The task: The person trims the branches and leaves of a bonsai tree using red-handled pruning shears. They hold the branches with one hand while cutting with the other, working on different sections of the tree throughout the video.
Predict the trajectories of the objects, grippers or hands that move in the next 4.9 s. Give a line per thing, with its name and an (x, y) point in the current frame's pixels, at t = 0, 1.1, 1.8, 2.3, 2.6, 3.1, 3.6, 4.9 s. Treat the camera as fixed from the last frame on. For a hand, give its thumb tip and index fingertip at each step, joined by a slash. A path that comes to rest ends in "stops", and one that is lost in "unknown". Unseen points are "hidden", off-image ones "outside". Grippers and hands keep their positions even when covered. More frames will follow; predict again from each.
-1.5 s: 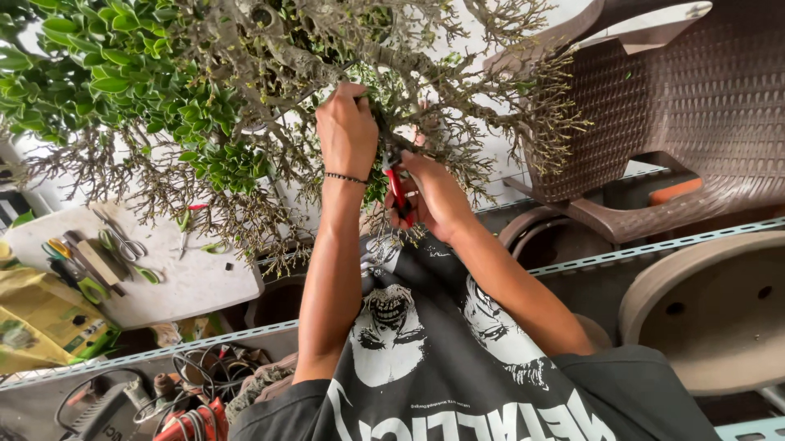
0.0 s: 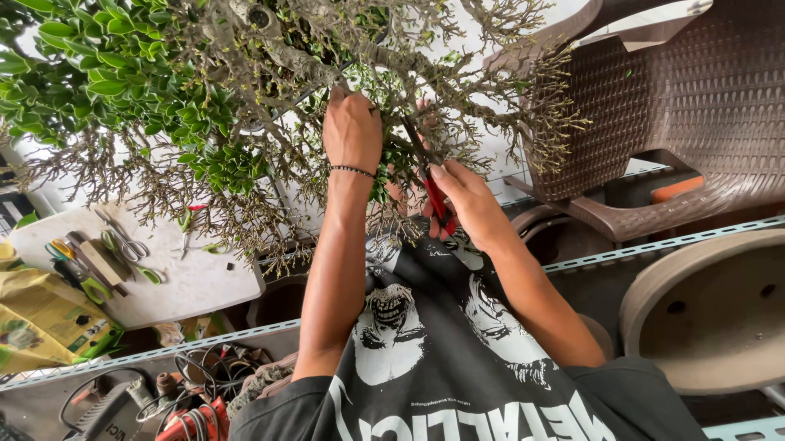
red-handled pruning shears: (428, 175) (436, 171) (458, 165) (575, 130) (671, 144) (658, 149) (655, 152) (440, 195)
left hand: (371, 117)/(368, 113) (365, 98)/(372, 100) (351, 95)/(357, 94) (470, 180)/(534, 136) (442, 195)/(449, 203) (403, 178)/(402, 176) (400, 174)/(404, 173) (387, 206)/(400, 204)
right hand: (433, 168)/(427, 186) (440, 171)/(436, 187) (467, 165)/(462, 182) (585, 140)/(558, 142) (688, 157)/(652, 149) (671, 164)/(641, 162) (670, 165)/(639, 165) (438, 206)/(441, 176)

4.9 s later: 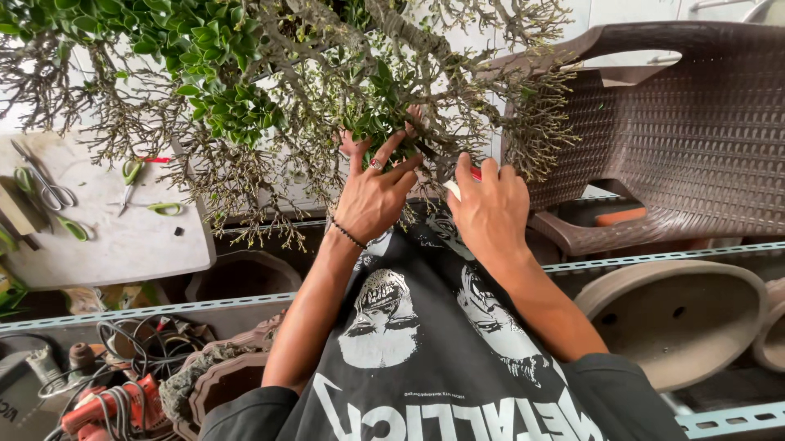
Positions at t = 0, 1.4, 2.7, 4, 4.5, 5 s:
red-handled pruning shears: (456, 178) (479, 189) (467, 162) (471, 163) (440, 154) (430, 141)
left hand: (398, 181)/(413, 181) (419, 165)/(424, 156) (409, 151)/(415, 148) (305, 233)/(313, 209) (382, 167)/(393, 127) (383, 173)/(392, 130)
right hand: (452, 189)/(462, 159) (475, 195)/(488, 186) (467, 177)/(481, 166) (463, 185)/(490, 152) (433, 161)/(450, 125) (424, 148)/(436, 116)

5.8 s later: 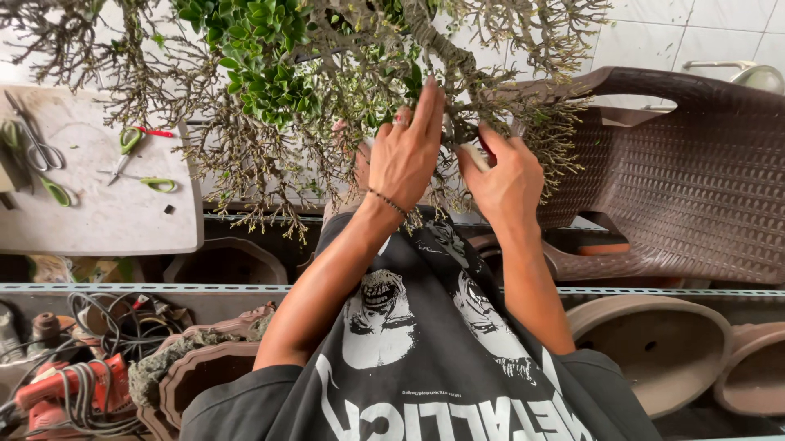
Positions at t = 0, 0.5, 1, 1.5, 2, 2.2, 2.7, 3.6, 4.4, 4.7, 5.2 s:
red-handled pruning shears: (467, 136) (461, 133) (467, 133) (460, 122) (469, 118) (466, 114) (467, 115) (477, 131) (480, 129) (470, 126) (472, 112)
left hand: (418, 129)/(439, 90) (404, 139)/(415, 107) (407, 136)/(416, 103) (406, 136)/(416, 104) (407, 140)/(419, 104) (406, 139)/(418, 104) (405, 141)/(418, 108) (399, 151)/(408, 130) stops
right hand: (459, 149)/(479, 125) (455, 143)/(463, 126) (464, 138)/(475, 125) (462, 141)/(473, 108) (485, 133)/(478, 105) (489, 125)/(476, 101) (489, 123)/(477, 103) (477, 149)/(486, 115) (474, 142)/(491, 107) (462, 139)/(472, 111) (478, 130)/(482, 95)

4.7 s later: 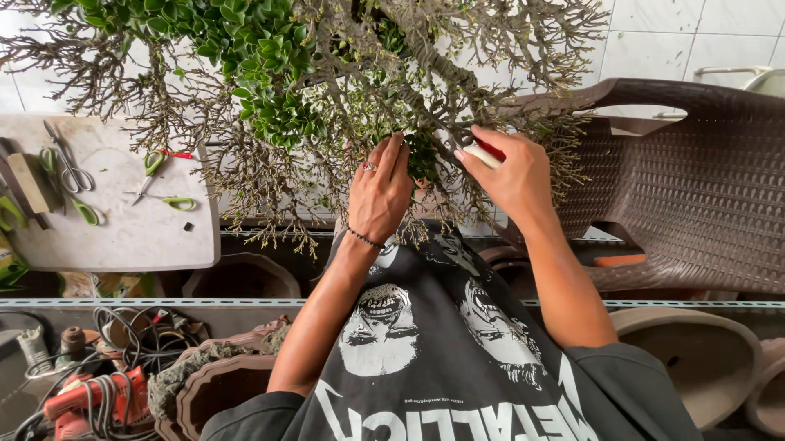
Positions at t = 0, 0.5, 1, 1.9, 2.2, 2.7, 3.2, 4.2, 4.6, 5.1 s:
red-handled pruning shears: (470, 143) (470, 131) (457, 128) (460, 139) (454, 147) (451, 147) (448, 152) (443, 167) (443, 162) (446, 187)
left hand: (399, 172)/(408, 147) (399, 173)/(407, 149) (398, 173)/(407, 149) (394, 173)/(401, 146) (395, 172)/(401, 145) (396, 171)/(401, 144) (397, 171)/(401, 144) (398, 171)/(401, 144) (397, 172)/(399, 147) (391, 152)/(392, 134)
right hand: (462, 156)/(472, 129) (477, 148)/(479, 114) (466, 140)/(467, 117) (470, 147)/(470, 121) (465, 158)/(462, 133) (461, 157)/(459, 135) (459, 166)/(458, 140) (444, 175)/(446, 171) (442, 173)/(443, 170) (454, 192)/(456, 188)

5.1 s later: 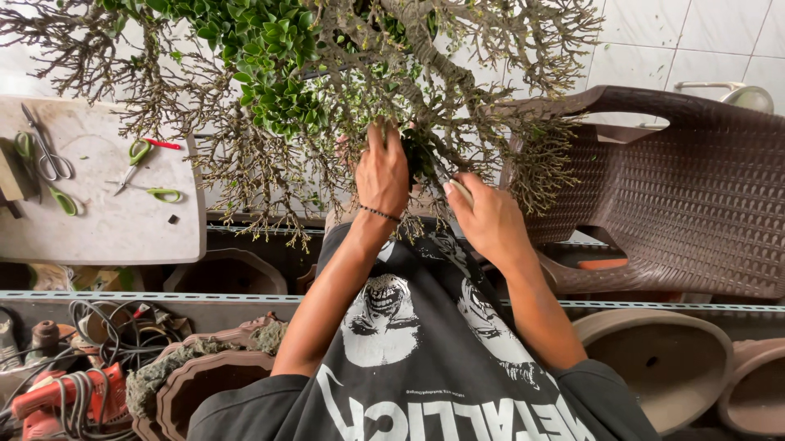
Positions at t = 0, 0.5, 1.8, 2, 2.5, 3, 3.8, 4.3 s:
red-handled pruning shears: (445, 180) (477, 183) (452, 171) (448, 170) (453, 171) (445, 168) (451, 170) (460, 178)
left hand: (390, 146)/(391, 127) (397, 141)/(397, 128) (413, 179)/(424, 160) stops
right hand: (453, 186)/(454, 182) (479, 194)/(480, 190) (454, 167)/(449, 189) (452, 165)/(449, 188) (452, 176)/(458, 177) (442, 174)/(458, 159) (447, 177)/(464, 157) (457, 185)/(471, 161)

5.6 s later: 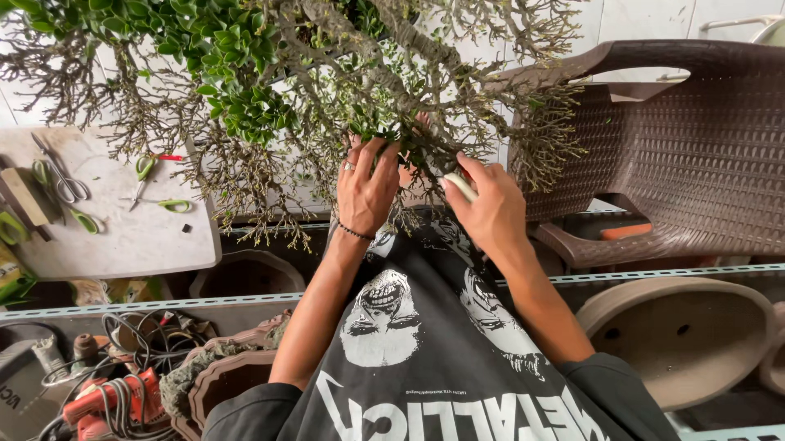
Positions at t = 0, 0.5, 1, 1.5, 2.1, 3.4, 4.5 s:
red-handled pruning shears: (450, 174) (448, 178) (439, 175) (439, 176) (449, 181) (422, 184) (432, 183)
left hand: (391, 159)/(399, 143) (391, 160)/(397, 147) (390, 161)/(396, 148) (392, 160)/(397, 148) (398, 150)/(396, 141) stops
right hand: (450, 181)/(461, 158) (444, 184)/(460, 160) (433, 182)/(448, 158) (433, 185)/(449, 161) (452, 197)/(465, 173) (422, 190)/(419, 189) (440, 191)/(434, 201)

